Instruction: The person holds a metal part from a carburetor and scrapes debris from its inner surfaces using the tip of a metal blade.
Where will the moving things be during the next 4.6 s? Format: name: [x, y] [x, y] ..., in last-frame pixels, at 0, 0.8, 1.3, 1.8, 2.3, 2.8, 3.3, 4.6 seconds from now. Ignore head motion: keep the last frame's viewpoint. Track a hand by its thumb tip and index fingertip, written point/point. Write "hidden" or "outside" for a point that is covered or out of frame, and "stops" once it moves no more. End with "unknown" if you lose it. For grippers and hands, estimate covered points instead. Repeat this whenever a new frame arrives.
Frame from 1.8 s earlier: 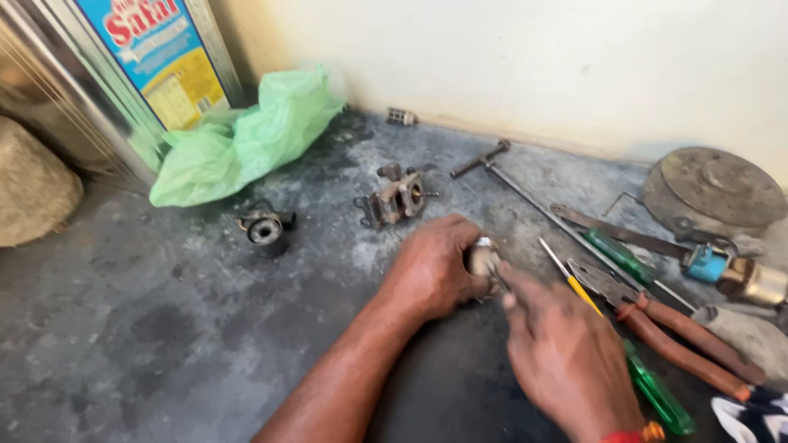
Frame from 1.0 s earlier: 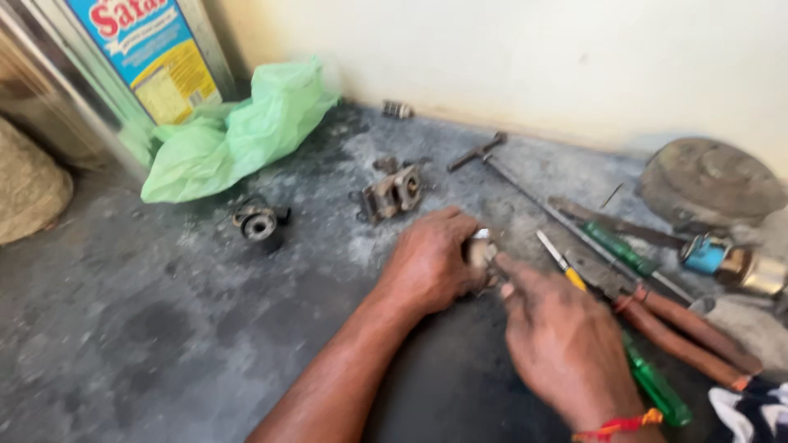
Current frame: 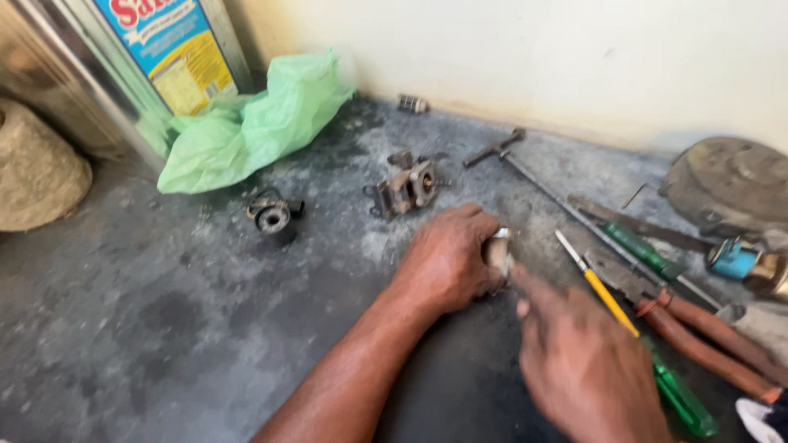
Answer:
small metal scraping blade: [516, 285] [549, 277] [568, 272] [529, 279] [522, 268] [526, 273] [521, 287] [522, 267]
left hand: [498, 271]/[497, 240] [510, 292]/[499, 238] [517, 290]/[498, 241] [510, 288]/[499, 241] [516, 286]/[506, 235] [509, 287]/[502, 234] [506, 289]/[505, 234] [512, 285]/[508, 234]
right hand: [522, 311]/[517, 270] [542, 289]/[541, 255] [575, 280]/[575, 241] [532, 296]/[531, 261] [530, 285]/[527, 257] [529, 291]/[524, 260] [527, 294]/[525, 261] [526, 291]/[526, 250]

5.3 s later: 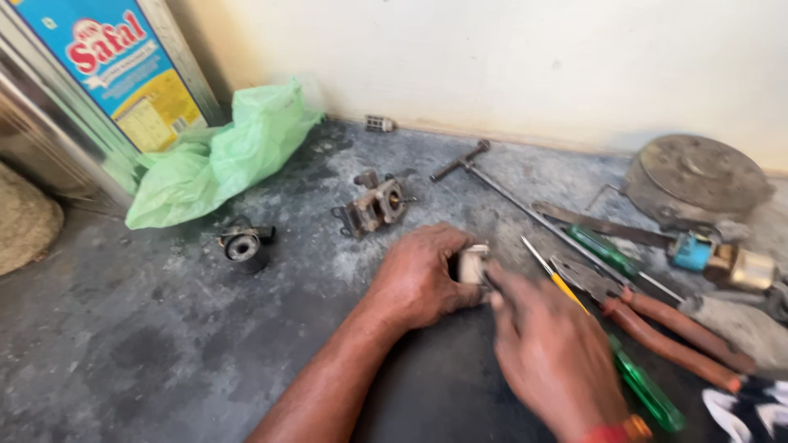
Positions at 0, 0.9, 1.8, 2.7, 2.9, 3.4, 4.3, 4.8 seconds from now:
metal carburetor bowl: [470, 265] [475, 259] [469, 250] [454, 239] [459, 248] [461, 252] stops
left hand: [489, 298]/[478, 247] [489, 292]/[471, 248] [483, 283]/[463, 241] [467, 271]/[461, 219] [468, 278]/[465, 228] [466, 279]/[464, 236] [468, 285]/[471, 243] [471, 288]/[468, 239]
right hand: [499, 297]/[497, 266] [505, 298]/[503, 266] [495, 290]/[495, 255] [490, 297]/[490, 259] [483, 286]/[484, 257] [487, 293]/[483, 260] [493, 290]/[492, 265] [486, 296]/[487, 264]

